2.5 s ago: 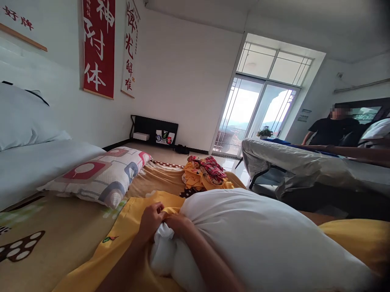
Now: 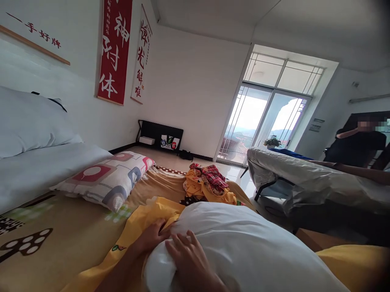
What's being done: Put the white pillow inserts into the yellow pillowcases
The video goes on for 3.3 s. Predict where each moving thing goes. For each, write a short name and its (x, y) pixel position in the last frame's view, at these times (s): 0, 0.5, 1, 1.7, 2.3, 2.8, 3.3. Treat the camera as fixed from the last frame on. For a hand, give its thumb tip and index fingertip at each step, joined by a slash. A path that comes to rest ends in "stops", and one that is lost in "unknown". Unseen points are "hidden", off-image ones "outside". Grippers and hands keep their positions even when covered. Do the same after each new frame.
white pillow insert: (241, 250) (252, 256) (262, 259) (271, 279) (267, 270) (266, 280) outside
yellow pillowcase: (134, 243) (123, 267) (115, 284) (117, 289) outside outside outside
left hand: (170, 231)/(167, 231) (159, 243)/(163, 243) outside (173, 286)/outside outside (186, 289)/outside (189, 271)/(184, 277)
right hand: (170, 263)/(165, 246) (196, 277)/(176, 260) (187, 250)/(179, 254) outside/(162, 287) (191, 253)/(180, 249) (180, 276)/(182, 284) (192, 282)/(181, 270)

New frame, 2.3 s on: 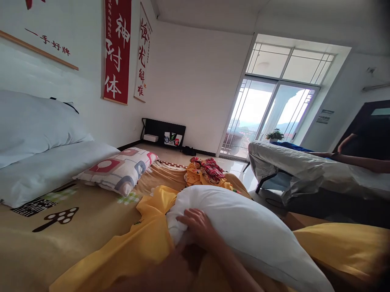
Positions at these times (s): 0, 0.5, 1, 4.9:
white pillow insert: (244, 234) (242, 241) (246, 248) (228, 239)
yellow pillowcase: (140, 247) (153, 256) (153, 260) (142, 248)
left hand: (195, 280)/(194, 283) (179, 240)/(176, 251) (182, 233)/(179, 237) (185, 278)/(184, 274)
right hand: (185, 224)/(177, 222) (177, 240)/(178, 244) (184, 237)/(177, 232) (184, 265)/(187, 271)

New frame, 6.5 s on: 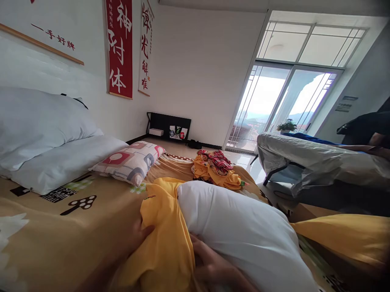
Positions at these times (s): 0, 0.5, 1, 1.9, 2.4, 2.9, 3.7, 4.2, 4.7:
white pillow insert: (241, 231) (240, 234) (240, 236) (240, 240) (245, 238) (249, 239) (242, 243) (237, 231) (242, 230)
yellow pillowcase: (161, 239) (165, 239) (159, 231) (152, 238) (154, 236) (154, 233) (154, 227) (161, 220) (158, 219)
left hand: (155, 222)/(156, 215) (137, 223)/(131, 215) (131, 222)/(129, 218) (181, 191)/(176, 190) (184, 189)/(179, 187) unknown

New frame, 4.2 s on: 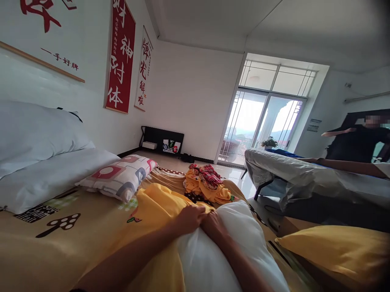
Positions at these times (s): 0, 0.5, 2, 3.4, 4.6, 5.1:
white pillow insert: (225, 247) (229, 245) (282, 244) (284, 251) (293, 261) (287, 252)
yellow pillowcase: (149, 239) (146, 238) (186, 214) (177, 229) (185, 232) (183, 237)
left hand: (207, 215)/(204, 220) (151, 184)/(151, 192) (159, 202)/(160, 199) (164, 191)/(159, 193) unknown
right hand: (201, 216)/(198, 219) (214, 213)/(205, 211) (203, 171)/(203, 181) (190, 211)/(184, 211) (211, 191)/(208, 197) (215, 194)/(213, 200)

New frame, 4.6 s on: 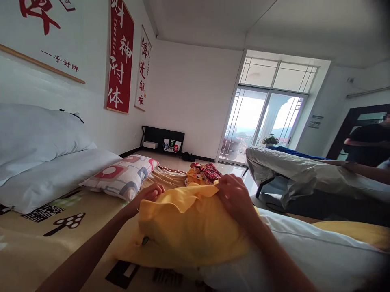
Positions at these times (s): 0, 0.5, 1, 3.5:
white pillow insert: (296, 253) (289, 245) (280, 244) (299, 265)
yellow pillowcase: (189, 227) (187, 232) (186, 230) (202, 227)
right hand: (213, 188)/(211, 193) (218, 191)/(216, 196) (216, 189)/(216, 195) (225, 186)/(221, 191)

